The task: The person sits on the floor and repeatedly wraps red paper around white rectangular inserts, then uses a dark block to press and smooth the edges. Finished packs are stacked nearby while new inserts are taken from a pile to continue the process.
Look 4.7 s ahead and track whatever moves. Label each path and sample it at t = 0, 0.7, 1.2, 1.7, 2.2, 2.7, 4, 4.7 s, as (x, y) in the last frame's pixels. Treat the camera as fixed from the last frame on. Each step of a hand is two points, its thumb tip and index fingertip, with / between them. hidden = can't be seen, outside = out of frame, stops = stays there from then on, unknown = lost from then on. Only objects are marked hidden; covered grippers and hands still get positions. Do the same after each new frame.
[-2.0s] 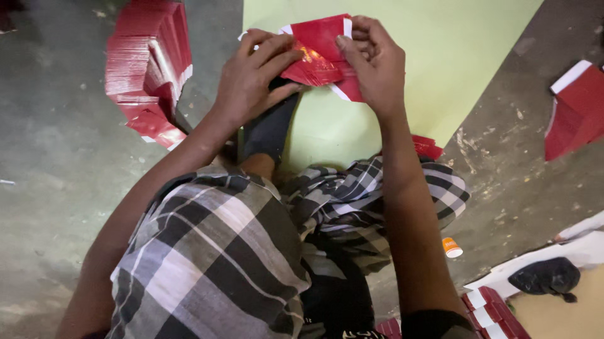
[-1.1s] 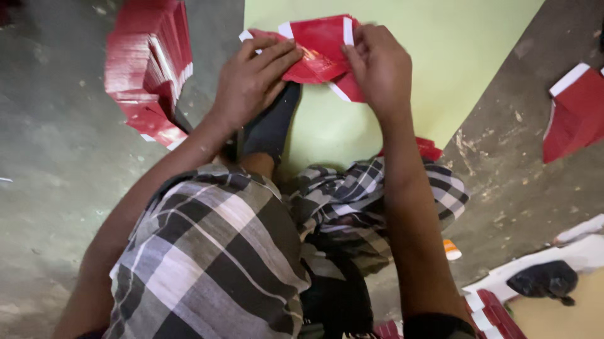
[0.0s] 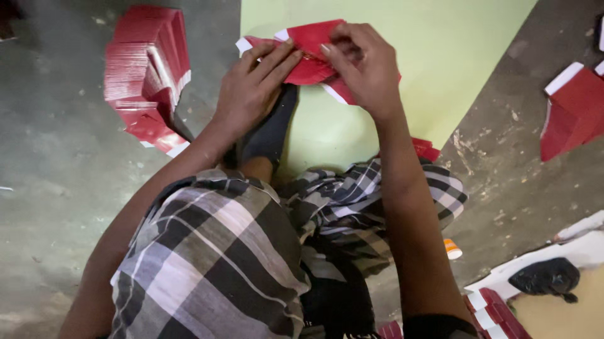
left hand: (279, 82)/(298, 54) (280, 81)/(297, 54) (281, 82)/(294, 55) (277, 84)/(296, 55) (280, 83)/(293, 45) (276, 83)/(287, 51) (272, 80)/(283, 52) (268, 78)/(281, 52)
right hand: (330, 47)/(340, 33) (321, 51)/(329, 29) (330, 42)/(341, 30) (329, 45)/(338, 32) (322, 49)/(323, 41) (323, 44)/(335, 29) (314, 45)/(328, 26) (312, 42)/(319, 29)

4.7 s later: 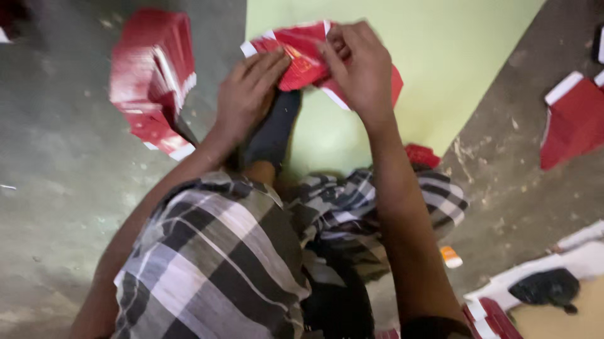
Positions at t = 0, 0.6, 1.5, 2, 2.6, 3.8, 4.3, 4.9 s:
bunch of red paper sleeves with white tabs: (315, 58) (316, 59) (312, 59) (311, 59) (309, 58) (310, 58) (306, 60) (304, 63)
left hand: (272, 81)/(286, 57) (273, 82)/(286, 55) (272, 83)/(280, 56) (270, 83)/(274, 51) (269, 84)/(277, 55) (271, 82)/(277, 59) (273, 81)/(275, 56) (274, 79)/(277, 53)
right hand: (317, 48)/(325, 34) (315, 48)/(327, 31) (310, 48)/(320, 31) (302, 51)/(309, 32) (307, 49)/(317, 38) (306, 44)/(315, 32) (297, 50)/(309, 36) (300, 49)/(310, 38)

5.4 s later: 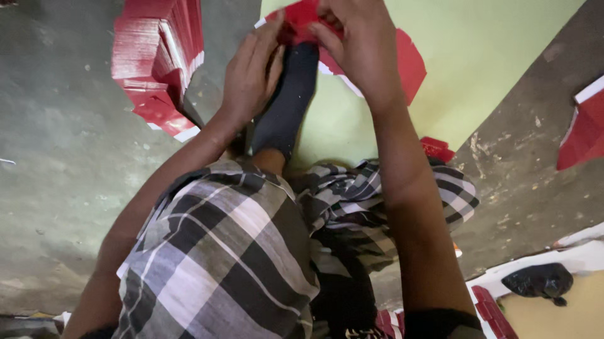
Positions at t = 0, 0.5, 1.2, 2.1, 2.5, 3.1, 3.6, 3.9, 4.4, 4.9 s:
bunch of red paper sleeves with white tabs: (321, 34) (362, 36) (347, 35) (376, 86) (337, 89) (352, 64) (338, 52) (345, 52) (414, 165) (422, 165)
left hand: (287, 51)/(285, 17) (312, 31)/outside (317, 36)/outside (354, 92)/(349, 72) (333, 89)/(344, 57) (325, 69)/(337, 43) (303, 58)/(315, 16) (341, 68)/(325, 42) (394, 163)/(410, 129) (383, 148)/(388, 131)
right hand: (318, 28)/(326, 7) (328, 60)/(327, 30) (337, 76)/(350, 29) (373, 98)/(397, 73) (341, 99)/(348, 88) (396, 129)/(440, 91) (402, 49)/outside (395, 19)/(353, 25) (462, 200)/(584, 141) (461, 218)/(586, 178)

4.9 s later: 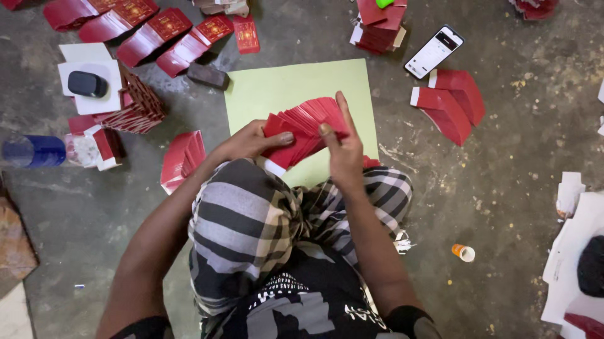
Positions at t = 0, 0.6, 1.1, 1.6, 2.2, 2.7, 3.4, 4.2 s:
bunch of red paper sleeves with white tabs: (304, 130) (304, 142) (294, 147) (296, 138) (285, 138) (290, 135) (288, 138) (297, 140)
left hand: (290, 136)/(297, 138) (284, 150)/(292, 145) (274, 157)/(276, 154) (281, 144)/(283, 135) (280, 146)/(280, 127) (279, 133)/(279, 129) (291, 150)/(281, 133) (296, 140)/(289, 137)
right hand: (316, 129)/(342, 97) (325, 146)/(347, 118) (322, 158)/(322, 147) (320, 143)/(322, 137) (286, 149)/(302, 123) (290, 138)/(305, 120) (311, 138)/(311, 119) (322, 111)/(313, 120)

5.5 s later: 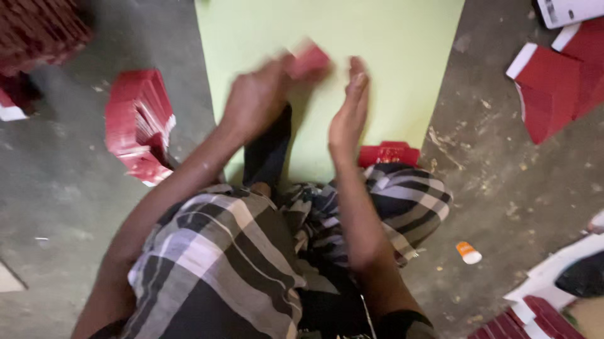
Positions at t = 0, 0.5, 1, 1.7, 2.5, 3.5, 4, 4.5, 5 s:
bunch of red paper sleeves with white tabs: (304, 62) (292, 87) (296, 91) (296, 94) (293, 62) (290, 93) (309, 90) (325, 97) (337, 95)
left hand: (299, 95)/(296, 76) (280, 96)/(279, 66) (279, 78)/(282, 73) (283, 89)/(279, 81) (288, 79)/(274, 51) (280, 106)/(278, 79) (299, 106)/(299, 88) (299, 112)/(312, 95) (310, 108)/(318, 96)
right hand: (360, 78)/(333, 74) (285, 134)/(317, 98) (301, 107)/(332, 69) (335, 74)/(305, 74) (303, 104)/(305, 81) (290, 112)/(314, 68) (317, 98)/(345, 59) (325, 109)/(351, 77) (329, 101)/(333, 90)

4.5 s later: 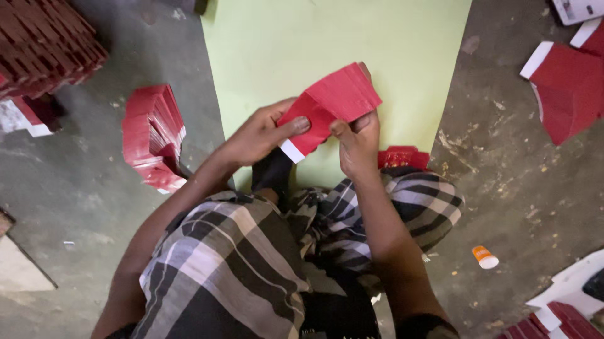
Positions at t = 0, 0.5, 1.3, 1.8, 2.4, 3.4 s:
bunch of red paper sleeves with white tabs: (330, 105) (347, 104) (542, 165) (538, 147) (536, 146) (530, 141)
left hand: (305, 121)/(318, 104) (315, 117)/(324, 105) (509, 149)/(493, 139) (483, 137)/(516, 122) (482, 129)/(511, 126) (474, 121)/(498, 118)
right hand: (331, 117)/(356, 84) (335, 109)/(339, 99) (488, 158)/(488, 151) (495, 139)/(490, 137) (494, 138)/(496, 142) (493, 140)/(493, 144)

